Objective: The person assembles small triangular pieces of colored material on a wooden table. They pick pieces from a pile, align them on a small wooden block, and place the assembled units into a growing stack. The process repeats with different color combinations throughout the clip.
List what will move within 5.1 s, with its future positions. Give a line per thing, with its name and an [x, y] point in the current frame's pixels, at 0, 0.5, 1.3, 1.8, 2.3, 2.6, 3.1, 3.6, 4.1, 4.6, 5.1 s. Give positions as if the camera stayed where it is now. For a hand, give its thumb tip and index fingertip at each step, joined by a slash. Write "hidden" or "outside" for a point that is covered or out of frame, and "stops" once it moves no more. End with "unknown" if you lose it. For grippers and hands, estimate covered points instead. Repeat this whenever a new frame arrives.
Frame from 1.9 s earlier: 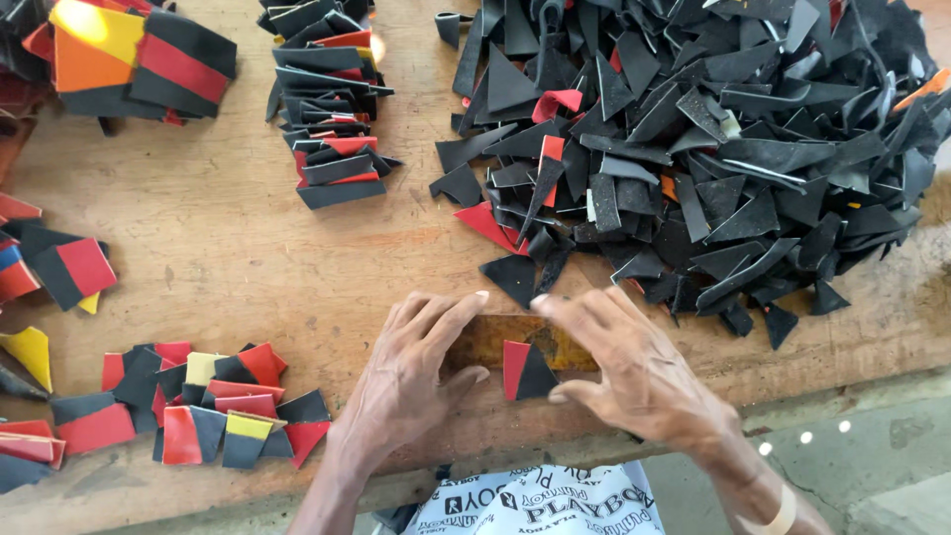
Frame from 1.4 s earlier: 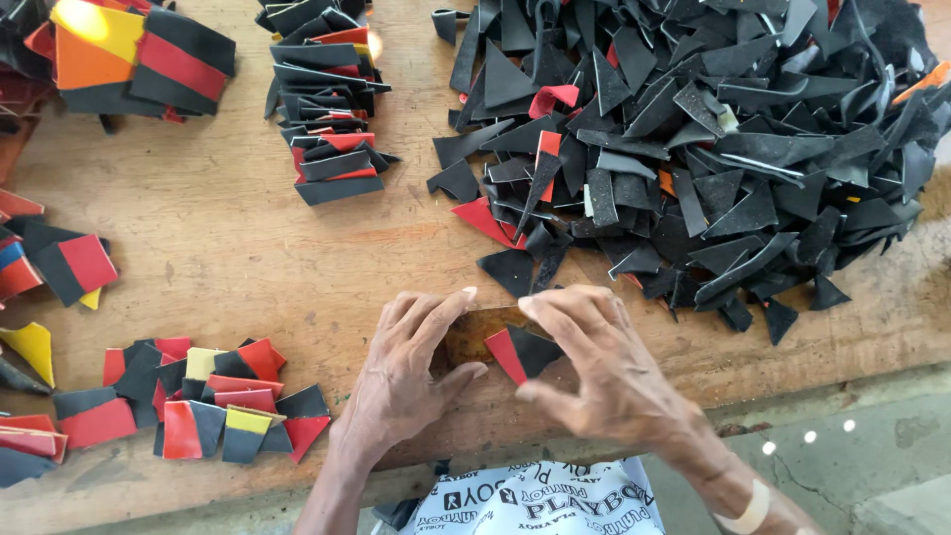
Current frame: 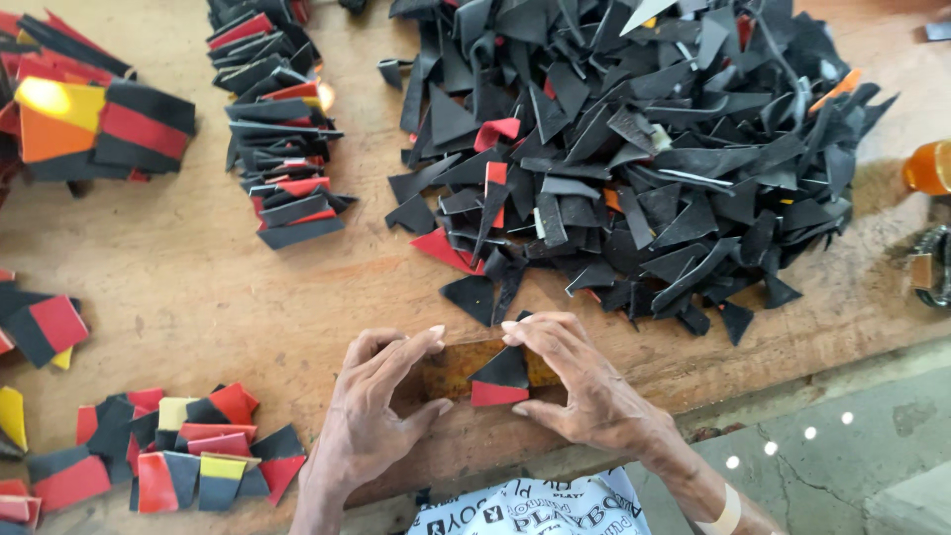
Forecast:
red four-sided piece: hidden hidden hidden hidden hidden hidden hidden hidden hidden outside [559, 9]
white triangular scrap: [648, 12] [648, 12] [648, 12] [648, 12] [573, 26] [480, 142] [459, 167] stops
orange-red lobed scrap: hidden hidden hidden hidden [768, 9] [768, 9] [698, 38] [659, 33] [649, 136] stops
narrow black scrap: [520, 318] [540, 322] [554, 328] stops
left hand: [441, 408]/[436, 328] [446, 406]/[444, 321] [449, 381]/[440, 319] [448, 377]/[436, 321] [445, 367]/[429, 322] [443, 368]/[428, 323] [444, 368]/[432, 321] [628, 215]/[657, 133] [506, 209]/[485, 143] [493, 233]/[484, 162] [522, 219]/[504, 110]
right hand: [522, 412]/[508, 328] [546, 376]/[549, 316] [508, 294]/[488, 251] [648, 69]/outside [567, 56]/outside [439, 185]/[494, 61] [709, 23]/[714, 10] [700, 0]/[695, 24] [618, 33]/outside outside [592, 31]/outside

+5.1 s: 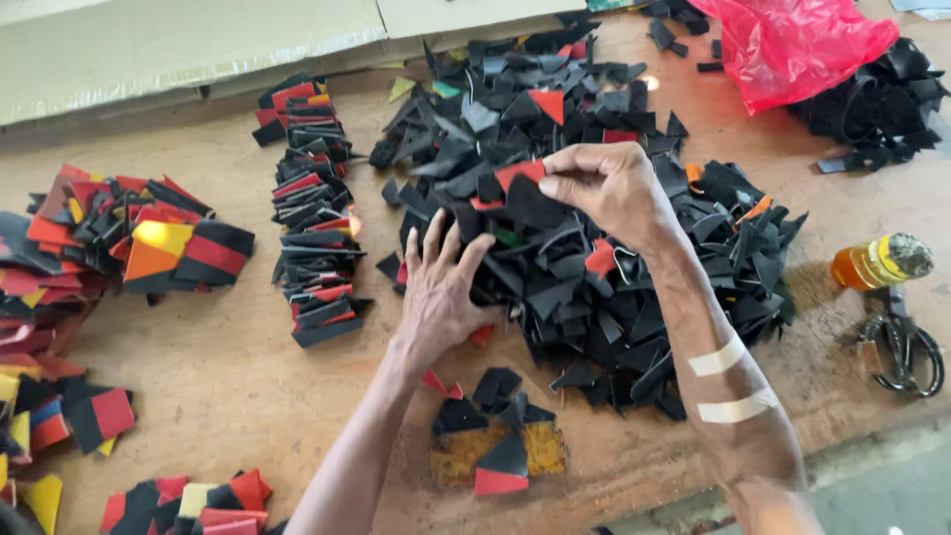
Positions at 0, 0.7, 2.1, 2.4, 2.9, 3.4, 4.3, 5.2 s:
red and black joined patch: [502, 465] [502, 465] [500, 453] [497, 457] [496, 455] [495, 457] [495, 457] [428, 448]
red four-sided piece: [520, 175] [560, 257] [499, 385] [478, 421] [473, 430] [478, 424] [478, 424] [503, 393]
narrow black scrap: [535, 413] [535, 413] [535, 413] [535, 413] [530, 399] [525, 385] hidden hidden
left hand: [509, 316]/[490, 236] [466, 409]/[461, 327] [495, 498]/[480, 463] [487, 495]/[481, 464] [484, 494]/[478, 462] [437, 420]/[441, 385] [454, 470]/[439, 457] [440, 467]/[439, 452]
right hand: [544, 187]/[541, 169] [566, 278]/[573, 236] [495, 385]/[479, 367] [465, 413]/[447, 402] [457, 422]/[440, 413] [538, 393]/[520, 367] [506, 396]/[496, 377] [511, 397]/[511, 379]

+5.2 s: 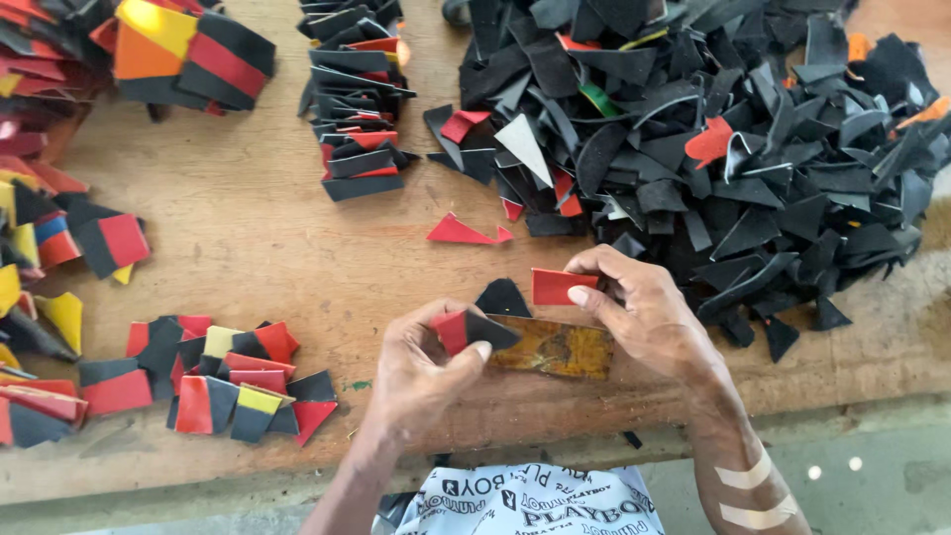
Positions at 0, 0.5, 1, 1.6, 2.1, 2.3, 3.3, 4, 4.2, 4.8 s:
red and black joined patch: [473, 331] [434, 303] [363, 247] [369, 231] hidden hidden hidden hidden hidden hidden
red four-sided piece: [562, 287] [474, 327] [394, 276] [392, 236] [371, 186] [377, 195] stops
orange-red and black joined patch: hidden hidden hidden hidden hidden hidden [364, 321] [540, 348] [540, 348] [551, 355]
black blunt triangular scrap: [502, 299] [502, 299] [502, 299] [502, 299] [502, 299] [502, 299] [502, 299] [502, 299] [502, 299] [520, 307]
left hand: [481, 352]/[482, 337] [429, 311]/[437, 288] [353, 251]/[367, 225] [362, 249]/[351, 186] [279, 255]/[254, 226] [227, 294]/[207, 277] [385, 345]/[321, 293] [456, 361]/[439, 303] [494, 389]/[490, 297] [519, 323]/[511, 284]
right hand: [570, 293]/[571, 273] [497, 330]/[493, 292] [405, 277]/[401, 225] [401, 249]/[377, 197] [382, 198]/[367, 149] [371, 239]/[354, 188] [381, 314]/[373, 298] [577, 361]/[586, 302] [554, 393]/[564, 308] [553, 398]/[563, 325]

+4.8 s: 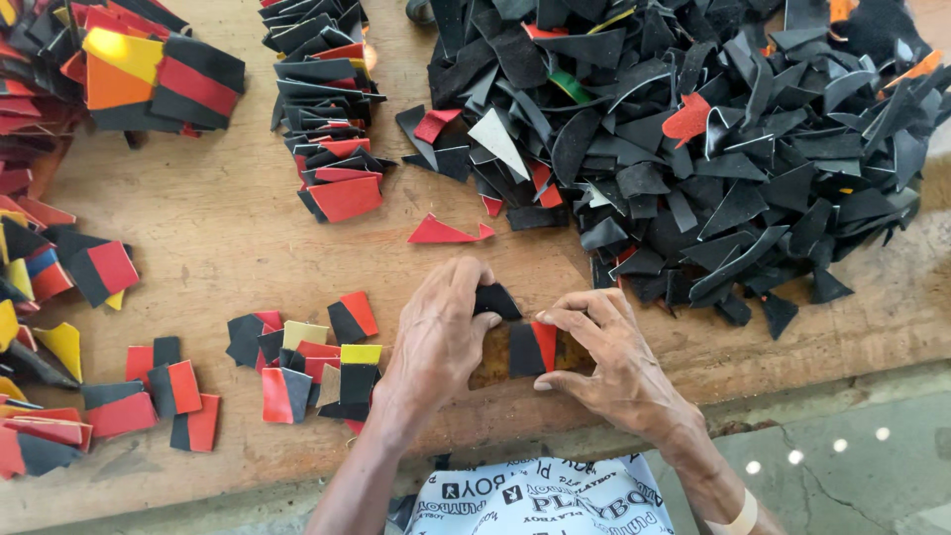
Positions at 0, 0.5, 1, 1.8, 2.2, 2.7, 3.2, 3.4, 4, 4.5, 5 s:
black blunt triangular scrap: [496, 302] [479, 286] [493, 268] stops
left hand: [496, 318]/[484, 279] [475, 304]/[465, 264] [461, 314]/[449, 264] [495, 393]/[478, 308] [485, 389]/[471, 303] [483, 389]/[469, 302] [446, 343]/[444, 304] [447, 339]/[452, 309] [472, 306]/[470, 255] [472, 300]/[474, 264] [473, 299]/[475, 265]
right hand: [536, 390]/[541, 317] [531, 388]/[535, 316] [539, 390]/[542, 306] [522, 386]/[532, 299] [536, 393]/[531, 300] [547, 393]/[535, 303] [655, 288]/[656, 269] [674, 288]/[679, 268] [656, 298]/[665, 283] [709, 205]/[725, 174] [733, 242]/[719, 226]

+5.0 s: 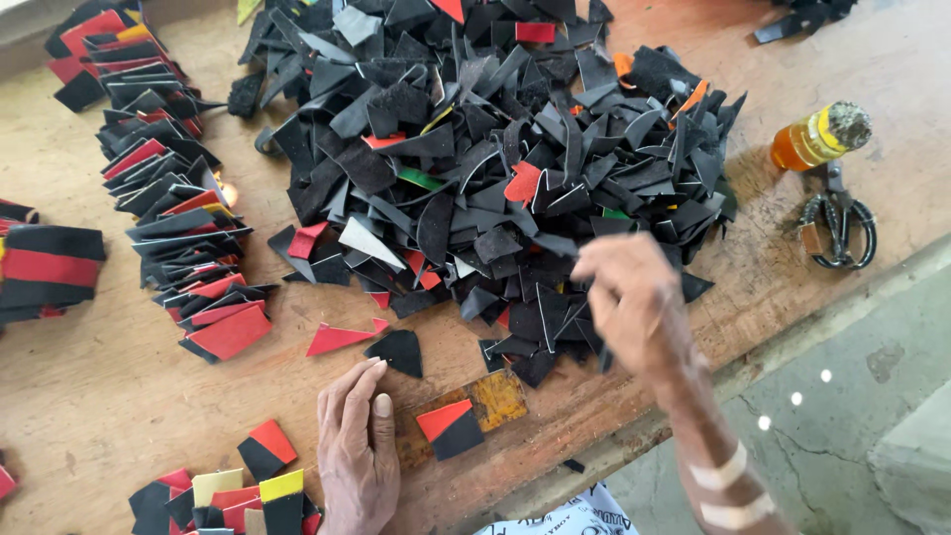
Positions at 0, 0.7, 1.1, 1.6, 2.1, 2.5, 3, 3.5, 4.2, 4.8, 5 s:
small black angular piece: hidden hidden hidden hidden [542, 312] [454, 375] [411, 371] [433, 377] [451, 394] [446, 398] [445, 404]
left hand: [383, 398]/[377, 364] [383, 395]/[376, 364] [384, 396]/[376, 366] [387, 397]/[379, 368] [408, 415]/[405, 396] [440, 407]/[431, 372] [403, 385]/[401, 359] [404, 384]/[393, 367] [427, 402]/[424, 382] [409, 416]/[406, 405] [403, 456]/[405, 430]
right hand: [590, 278]/[574, 269] [601, 165]/[618, 160] [590, 214]/[607, 190] [569, 238]/[553, 214] [540, 287]/[544, 279] [456, 354]/[455, 338] [447, 369]/[438, 340] [454, 375]/[447, 344] [458, 381]/[453, 355] [443, 384]/[443, 359] [442, 392]/[442, 368]

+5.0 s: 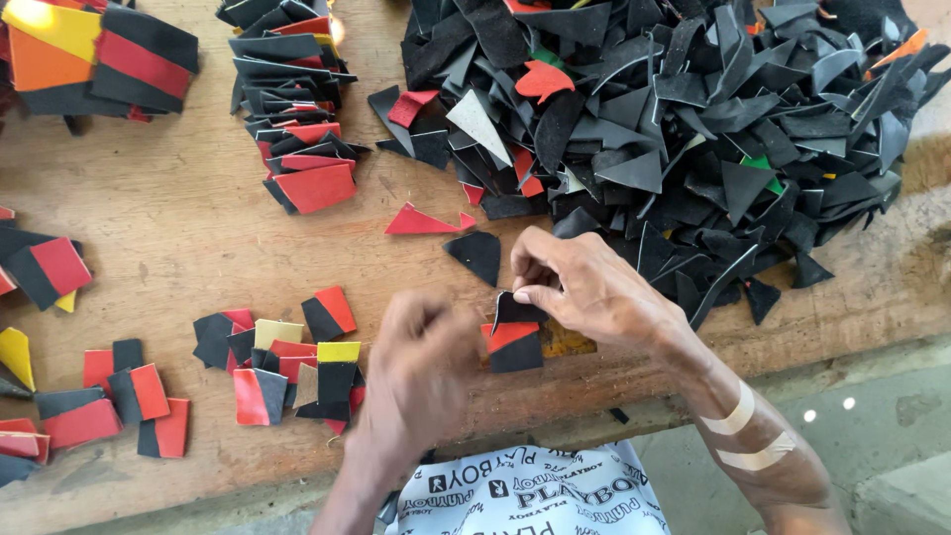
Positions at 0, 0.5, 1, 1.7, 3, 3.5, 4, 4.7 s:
orange-red and black joined patch: [513, 346] [513, 346] [513, 346] [513, 346] [467, 321] [460, 300] [437, 269] [448, 289]
small black angular piece: [517, 308] [502, 311] [498, 314] [493, 315] [538, 336] [495, 310] [466, 276] [462, 293]
left hand: [467, 344]/[477, 319] [487, 370]/[474, 319] [487, 368]/[465, 318] [488, 368]/[465, 320] [468, 339]/[466, 300] [477, 326]/[464, 284] [456, 301]/[435, 268] [456, 309]/[451, 295]
right hand: [517, 296]/[524, 271] [517, 304]/[503, 294] [519, 317]/[493, 294] [524, 327]/[482, 306] [536, 320]/[521, 298] [503, 295]/[495, 273] [463, 310]/[466, 247] [470, 305]/[463, 283]

